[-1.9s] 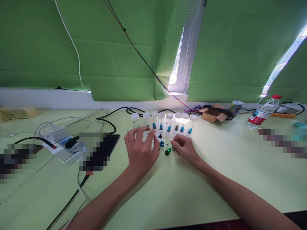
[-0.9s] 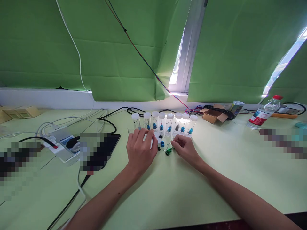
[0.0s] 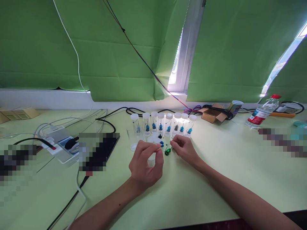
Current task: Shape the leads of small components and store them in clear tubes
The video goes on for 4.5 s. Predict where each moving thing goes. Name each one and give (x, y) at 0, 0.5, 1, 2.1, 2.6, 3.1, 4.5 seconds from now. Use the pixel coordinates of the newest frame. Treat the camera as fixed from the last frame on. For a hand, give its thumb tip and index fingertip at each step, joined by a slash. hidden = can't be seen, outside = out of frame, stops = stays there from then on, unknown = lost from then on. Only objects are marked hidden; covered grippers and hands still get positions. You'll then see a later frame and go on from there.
bunch of green components with thin leads: (167, 151) (167, 151) (167, 151) (172, 147) (174, 142) (172, 146) (172, 146)
left hand: (157, 149)/(161, 148) (160, 147)/(165, 147) (159, 147)/(162, 146) (167, 147)/(165, 145) (163, 151)/(165, 147) (166, 152)/(166, 144) (168, 150)/(167, 145)
right hand: (171, 142)/(174, 147) (170, 142)/(175, 148) (171, 141)/(176, 148) (175, 136)/(179, 144) (185, 130)/(190, 138) (181, 133)/(188, 140) (172, 140)/(177, 145)

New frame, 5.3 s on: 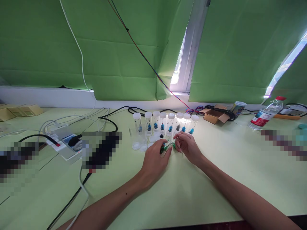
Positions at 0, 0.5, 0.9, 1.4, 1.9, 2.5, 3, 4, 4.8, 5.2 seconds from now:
right hand: (178, 134)/(176, 139) (178, 133)/(174, 139) (177, 134)/(173, 141) (176, 136)/(173, 142) (174, 138)/(173, 144) (173, 139)/(173, 144) (173, 141)/(174, 144) (173, 144)/(174, 144) (175, 137)/(176, 141) (175, 144)/(172, 140)

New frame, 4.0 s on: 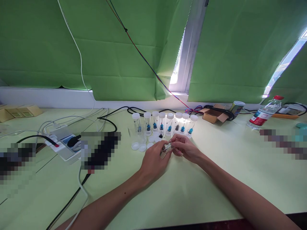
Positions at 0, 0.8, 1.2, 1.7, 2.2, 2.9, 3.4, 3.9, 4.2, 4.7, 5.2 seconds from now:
clear plastic tube: (166, 148) (163, 144) (162, 143) (163, 144) (163, 144) (161, 144) (160, 143) (161, 143) (161, 144) (162, 144) (164, 141)
left hand: (170, 150)/(171, 147) (167, 144)/(164, 142) (166, 144)/(164, 142) (168, 145)/(166, 144) (168, 145)/(166, 145) (168, 143)/(165, 143) (165, 139)/(164, 138) (154, 135)/(163, 137) (154, 135)/(163, 137) (158, 136)/(164, 137) (161, 138)/(165, 142)
right hand: (172, 144)/(173, 144) (174, 137)/(175, 140) (174, 144)/(171, 140) (174, 147)/(170, 142) (173, 146)/(170, 143) (171, 147)/(168, 144) (167, 150)/(167, 148) (169, 148)/(167, 151) (169, 148)/(167, 151) (170, 145)/(168, 148) (179, 135)/(177, 136)

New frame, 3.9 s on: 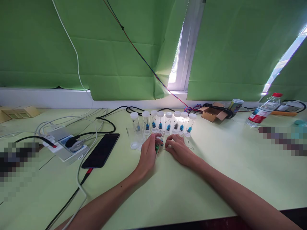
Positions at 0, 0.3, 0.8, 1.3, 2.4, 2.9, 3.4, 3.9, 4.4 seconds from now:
left hand: (152, 135)/(161, 136) (153, 135)/(162, 136) (157, 135)/(163, 136) (160, 137)/(164, 141) (162, 139)/(165, 143) (163, 139)/(166, 142) (164, 140)/(167, 143) (162, 139)/(166, 142) (169, 144)/(164, 137)
right hand: (167, 147)/(166, 150) (168, 147)/(166, 150) (168, 145)/(167, 147) (177, 134)/(176, 135) (179, 133)/(178, 133) (178, 134)/(176, 133) stops

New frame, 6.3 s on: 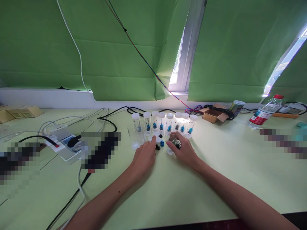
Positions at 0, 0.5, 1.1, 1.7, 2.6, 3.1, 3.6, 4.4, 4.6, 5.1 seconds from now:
white tube cap: hidden hidden hidden (161, 138) (163, 139) (163, 139) (163, 139) (161, 139) (158, 139) (156, 144)
left hand: (152, 149)/(156, 138) (151, 150)/(156, 142) (158, 135)/(163, 134) (159, 135)/(165, 135) (166, 141)/(169, 135) (165, 141)/(169, 135) (165, 141)/(168, 135) (163, 141)/(165, 134) (162, 139)/(163, 135) (165, 141)/(162, 145)
right hand: (169, 142)/(170, 139) (169, 141)/(170, 141) (170, 143)/(167, 139) (167, 151)/(164, 150) (167, 148)/(163, 145) (167, 147)/(163, 146) (167, 147)/(164, 148) (165, 148)/(163, 145) (163, 152)/(162, 145) (163, 154)/(166, 154)

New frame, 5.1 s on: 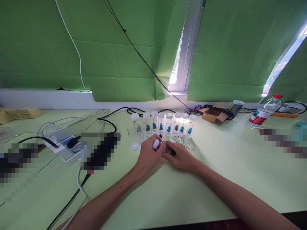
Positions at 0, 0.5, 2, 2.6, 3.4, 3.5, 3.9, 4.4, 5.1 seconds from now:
left hand: (165, 142)/(162, 146) (165, 142)/(160, 147) (164, 141)/(159, 147) (163, 140)/(159, 148) (160, 142)/(157, 148) (160, 142)/(157, 149) (163, 142)/(159, 148) (161, 141)/(159, 149) (162, 141)/(162, 137)

